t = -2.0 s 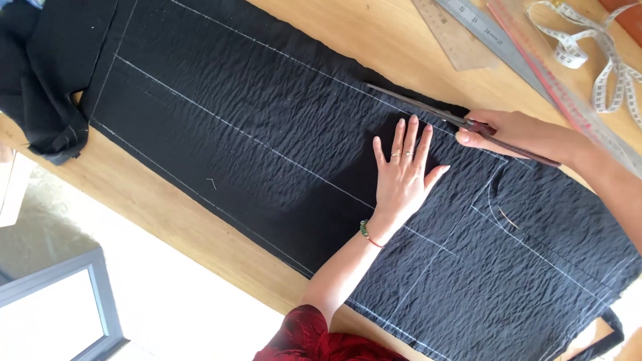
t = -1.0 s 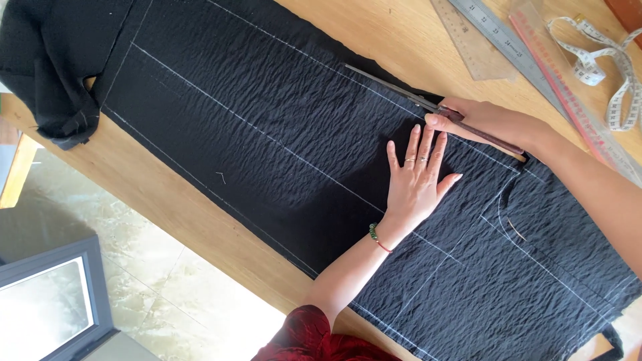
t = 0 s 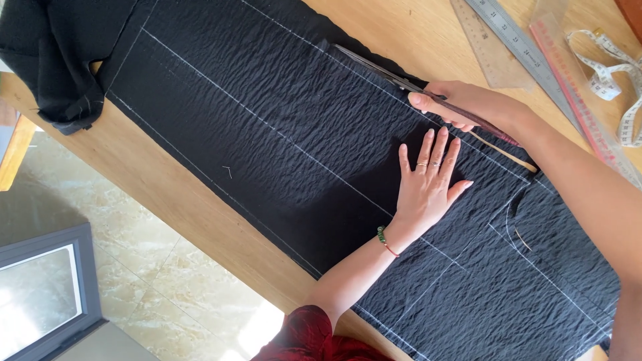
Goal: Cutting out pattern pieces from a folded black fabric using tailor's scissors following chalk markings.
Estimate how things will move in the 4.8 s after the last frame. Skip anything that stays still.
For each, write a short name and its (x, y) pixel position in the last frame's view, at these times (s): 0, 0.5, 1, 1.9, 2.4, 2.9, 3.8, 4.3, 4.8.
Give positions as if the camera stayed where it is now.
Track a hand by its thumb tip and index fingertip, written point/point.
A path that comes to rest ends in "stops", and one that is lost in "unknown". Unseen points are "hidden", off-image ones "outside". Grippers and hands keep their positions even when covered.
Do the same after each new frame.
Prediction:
large tailor's scissors: (421, 92) (391, 74) (384, 75) (368, 64) (356, 59) (324, 37) (297, 19) (268, 2) outside
left hand: (469, 181)/(458, 138) (469, 182)/(457, 138) (475, 172)/(451, 132) (383, 129)/(364, 84) stops
right hand: (408, 97)/(425, 112) (374, 81)/(409, 96) (368, 79)/(400, 99) (356, 71)/(389, 92) (343, 63)/(374, 84) (310, 40)/(341, 68) (279, 22)/(313, 48) (250, 2)/(288, 32) outside/(275, 24)

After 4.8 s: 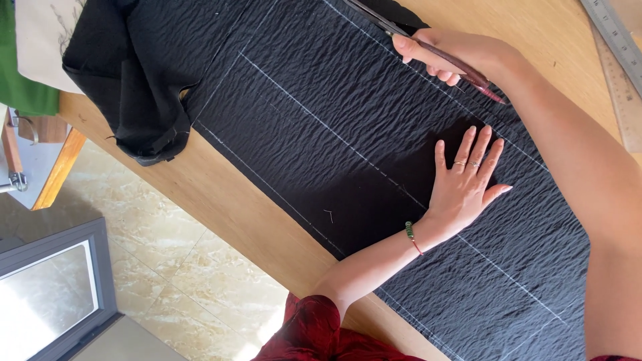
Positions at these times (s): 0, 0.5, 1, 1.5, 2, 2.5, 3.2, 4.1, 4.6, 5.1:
large tailor's scissors: (403, 37) (394, 31) (379, 23) (361, 18) (357, 15) (350, 13) (431, 243) (555, 326) outside outside
chalk-marked black fabric panel: (443, 221) (443, 221) (443, 221) (443, 221) (443, 221) (443, 221) (443, 221) (443, 230) (392, 252) (422, 287)
left hand: (508, 187)/(501, 139) (508, 187)/(500, 138) (508, 187)/(499, 138) (506, 187)/(496, 145) (506, 186)/(494, 147) (505, 187)/(492, 151) (514, 189)/(511, 146) (420, 220)/(404, 190) (384, 246)/(372, 219) (564, 347)/(574, 310)
right hand: (393, 41)/(410, 65) (377, 34)/(409, 60) (365, 22)/(389, 56) (343, 16)/(365, 53) (338, 10)/(362, 51) (331, 9)/(359, 45) (431, 284)/(431, 247) (525, 345)/(560, 344) outside outside

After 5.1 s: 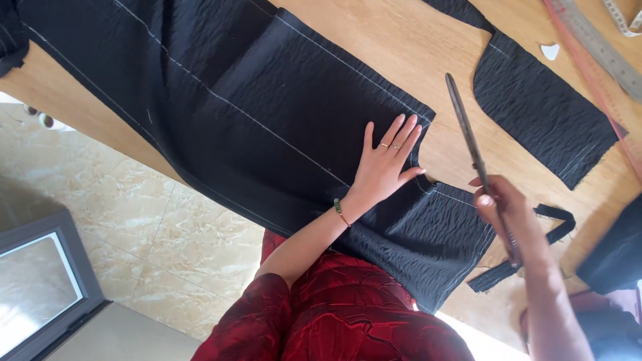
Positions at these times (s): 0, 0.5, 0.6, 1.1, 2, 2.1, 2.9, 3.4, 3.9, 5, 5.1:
large tailor's scissors: (483, 175) (502, 187) (506, 185) (501, 158) (514, 153) (516, 155) (509, 159) (495, 153) (493, 151) stops
left hand: (425, 171)/(419, 125) (414, 149)/(423, 124) (415, 149)/(423, 124) (417, 150)/(427, 125) (419, 141)/(413, 132) (419, 139)/(414, 130) (416, 135)/(420, 130) stops
right hand: (475, 200)/(467, 191) (519, 198)/(487, 196) (524, 194)/(489, 195) (512, 168)/(483, 169) (520, 164)/(496, 156) (523, 163)/(499, 157) (520, 168)/(490, 164) (502, 167)/(477, 156) (502, 164)/(477, 159) stops

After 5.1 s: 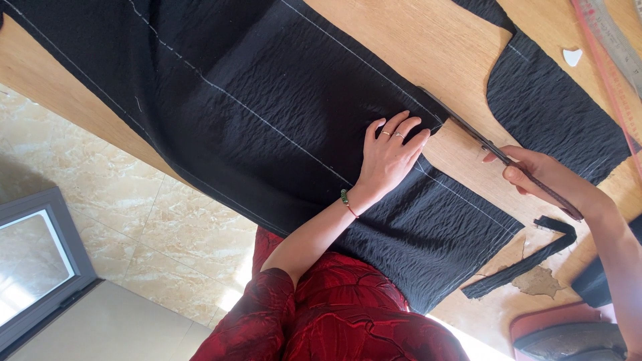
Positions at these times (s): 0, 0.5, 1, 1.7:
large tailor's scissors: (499, 153) (490, 149) (521, 114) (522, 114)
left hand: (420, 138)/(426, 135) (419, 139)/(427, 135) (434, 153)/(429, 132) (355, 173)/(334, 138)
right hand: (509, 168)/(483, 164) (491, 161)/(477, 160) (501, 143)/(525, 130) (511, 152)/(544, 124)

